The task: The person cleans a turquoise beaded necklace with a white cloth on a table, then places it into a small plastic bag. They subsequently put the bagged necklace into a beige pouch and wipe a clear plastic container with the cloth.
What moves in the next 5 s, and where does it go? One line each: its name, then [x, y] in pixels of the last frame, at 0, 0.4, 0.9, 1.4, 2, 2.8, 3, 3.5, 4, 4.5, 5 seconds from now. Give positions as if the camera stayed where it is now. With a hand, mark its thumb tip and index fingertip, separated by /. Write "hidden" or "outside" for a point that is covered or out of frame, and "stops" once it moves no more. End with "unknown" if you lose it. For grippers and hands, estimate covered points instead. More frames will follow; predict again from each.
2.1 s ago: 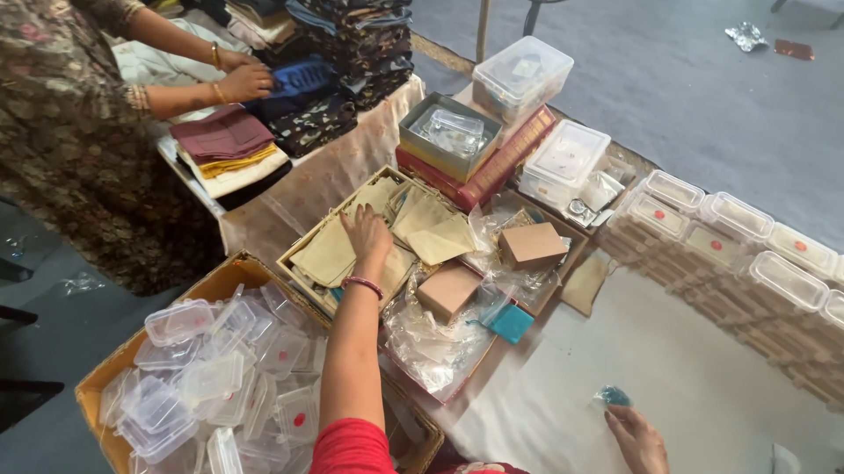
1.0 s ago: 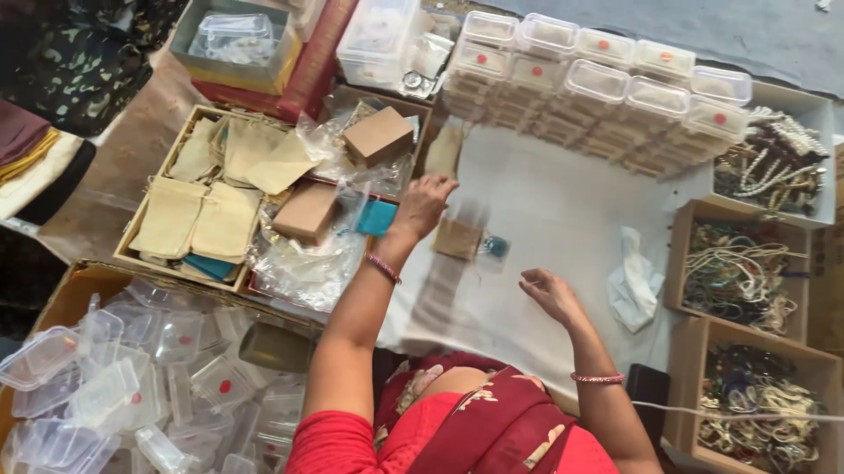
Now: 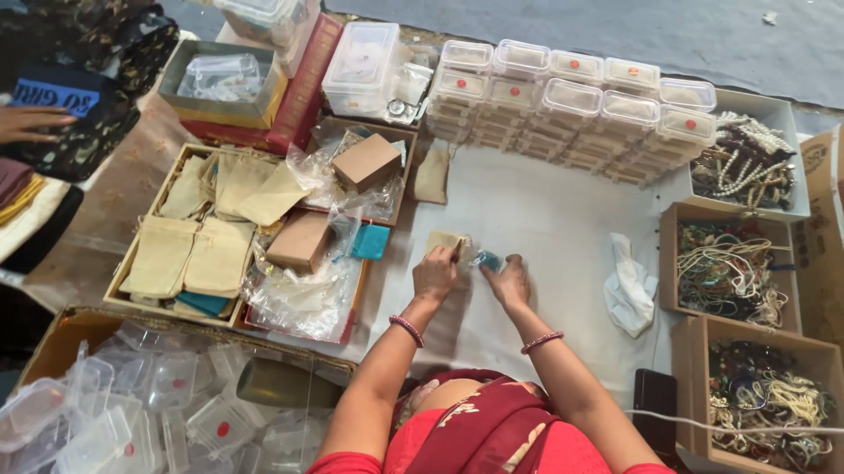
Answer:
turquoise necklace in small plastic bag: [487, 261] [498, 264] [497, 261] [506, 261] [503, 271] [496, 282] [498, 280] hidden hidden hidden hidden
beige drawstring pouch: [444, 245] [464, 237] [490, 252] [474, 242] [497, 260] stops
left hand: [453, 261]/[453, 256] [454, 249]/[457, 243] [483, 267]/[488, 251] [484, 272]/[497, 252] [482, 269]/[478, 266] [485, 273]/[482, 269] [485, 275]/[482, 271] [481, 279]/[482, 267] [482, 284]/[484, 278] [467, 279]/[468, 255] [471, 275]/[469, 272]
right hand: [483, 266]/[510, 258] [497, 271]/[503, 261] [491, 265]/[499, 254] [500, 263]/[514, 258] [494, 268]/[505, 272] [501, 275]/[514, 273] [495, 282]/[512, 256] [499, 279]/[498, 274] [502, 265]/[500, 261] [503, 288]/[504, 262] [520, 281]/[523, 278]

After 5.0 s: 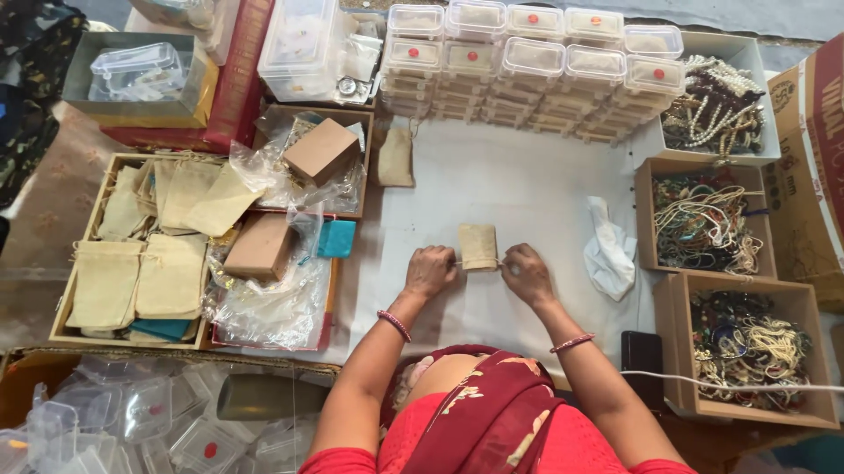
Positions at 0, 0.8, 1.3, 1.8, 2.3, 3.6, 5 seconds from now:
left hand: [452, 265]/[450, 262] [470, 253]/[468, 243] [471, 258]/[475, 232] [470, 262]/[480, 232] [471, 260]/[482, 227] [462, 271]/[461, 265] [483, 248]/[472, 238]
right hand: [503, 265]/[505, 262] [479, 253]/[480, 247] [481, 257]/[486, 243] [485, 254]/[493, 247] [475, 265]/[477, 247] [486, 269]/[485, 264] [490, 249]/[489, 245]

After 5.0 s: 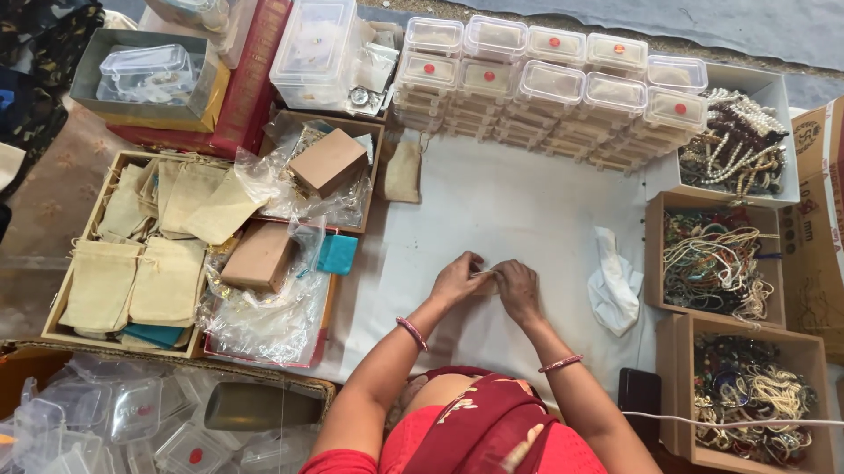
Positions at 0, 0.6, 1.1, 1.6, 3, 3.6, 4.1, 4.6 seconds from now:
beige drawstring pouch: [489, 278] [485, 282] [495, 269] [510, 249] [566, 242] [572, 245] [578, 248] [578, 248]
white cloth: [613, 284] [613, 284] [613, 284] [613, 284] [613, 284] [563, 234] [469, 257] [467, 255]
left hand: [489, 274]/[478, 262] [485, 284]/[485, 267] [426, 303]/[417, 285] [173, 444]/[128, 470] [465, 290]/[476, 277] [469, 291]/[450, 242] [459, 286]/[436, 237] [461, 278]/[438, 237]
right hand: [495, 274]/[495, 269] [477, 292]/[479, 268] [499, 268]/[501, 254] [515, 246]/[512, 239] [555, 263]/[568, 243] [565, 261]/[560, 247] [481, 286]/[462, 275] [462, 294]/[449, 272]

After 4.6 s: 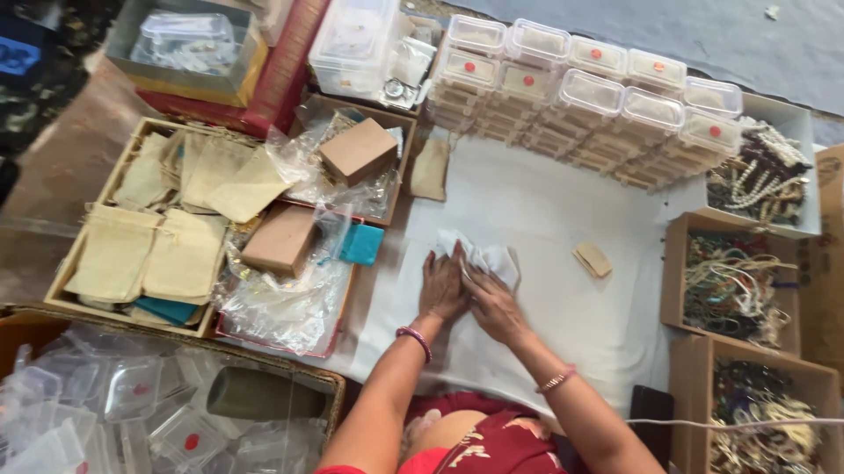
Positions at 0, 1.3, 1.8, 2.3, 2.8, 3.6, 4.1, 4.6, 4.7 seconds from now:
white cloth: [485, 261] [493, 269] [499, 260] [505, 261] [526, 271] [527, 260] [477, 234] stops
left hand: [474, 284]/[455, 241] [474, 291]/[459, 241] [476, 287]/[462, 239] [478, 290]/[459, 239] [482, 295]/[459, 242] [490, 306]/[468, 249] [489, 298]/[474, 255] stops
right hand: [475, 300]/[464, 277] [486, 286]/[477, 267] [490, 290]/[479, 278] [481, 281]/[474, 260] [515, 290]/[506, 270] [524, 280]/[511, 266] [482, 248]/[465, 231] [480, 245]/[468, 235] [485, 244]/[474, 235]

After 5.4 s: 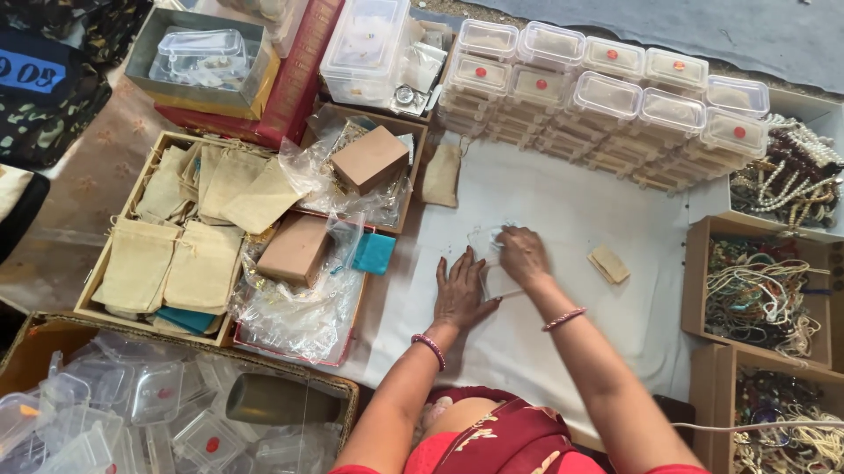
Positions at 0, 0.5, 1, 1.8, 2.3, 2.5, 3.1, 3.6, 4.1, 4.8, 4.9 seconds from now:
clear plastic hinged container: [494, 269] [494, 264] [503, 265] [497, 261] [500, 257] [501, 255] [500, 256] [505, 255] [519, 279] [507, 275] [505, 273]
white cloth: [501, 237] [511, 236] [530, 228] [521, 267] [497, 282] [500, 273] [504, 273] [492, 290] [576, 282] [591, 250] [596, 254]
left hand: [499, 303]/[480, 259] [497, 303]/[478, 258] [497, 304]/[480, 261] [496, 302]/[480, 260] [496, 303]/[481, 259] [492, 302]/[481, 259] [494, 303]/[480, 260] [489, 302]/[482, 259] [503, 298]/[499, 292] [498, 276]/[485, 284] [508, 280]/[497, 283]
right hand: [507, 246]/[497, 242] [502, 250]/[501, 245] [525, 245]/[520, 243] [513, 278]/[512, 274] [497, 296]/[489, 293] [502, 285]/[499, 280] [505, 277]/[507, 268] [485, 280]/[489, 269] [588, 265]/[576, 253] [593, 258]/[602, 241] [603, 260]/[612, 245]

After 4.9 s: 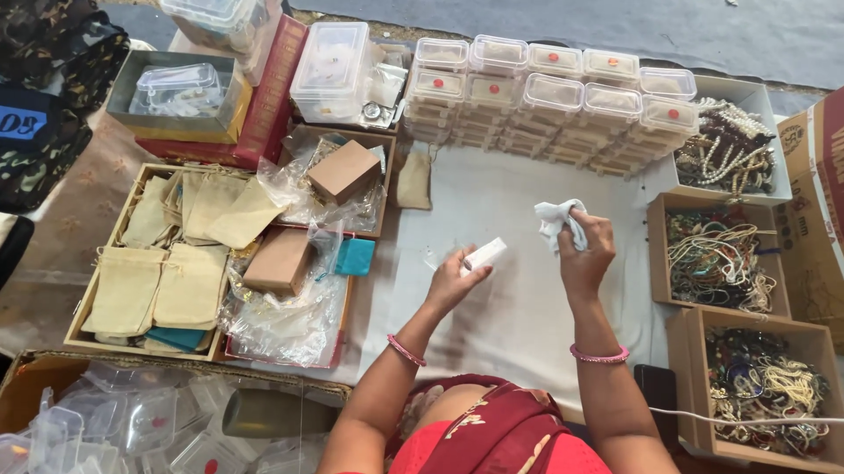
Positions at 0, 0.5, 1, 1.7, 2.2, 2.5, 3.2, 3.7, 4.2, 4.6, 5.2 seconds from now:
clear plastic hinged container: [480, 257] [479, 276] [479, 275] [475, 272] [475, 269] [479, 263] [474, 266] [473, 267] stops
white cloth: [559, 224] [472, 267] [472, 264] [471, 269] [515, 273] [485, 285] [503, 280] [496, 274] [479, 296] [518, 283] [507, 265]
left hand: [483, 262]/[474, 267] [431, 248]/[456, 249] [416, 248]/[450, 254] [427, 250]/[459, 249] [447, 257]/[458, 248] [459, 261]/[461, 247] [452, 262]/[457, 249] [451, 263]/[455, 250] stops
right hand: [566, 229]/[571, 213] [443, 290]/[449, 254] [432, 293]/[439, 251] [437, 310]/[442, 267] [491, 312]/[484, 278] [500, 309]/[481, 295] [483, 292]/[483, 281] [483, 282]/[487, 279] [473, 322]/[468, 308] [509, 302]/[501, 294] [496, 279]/[489, 270]

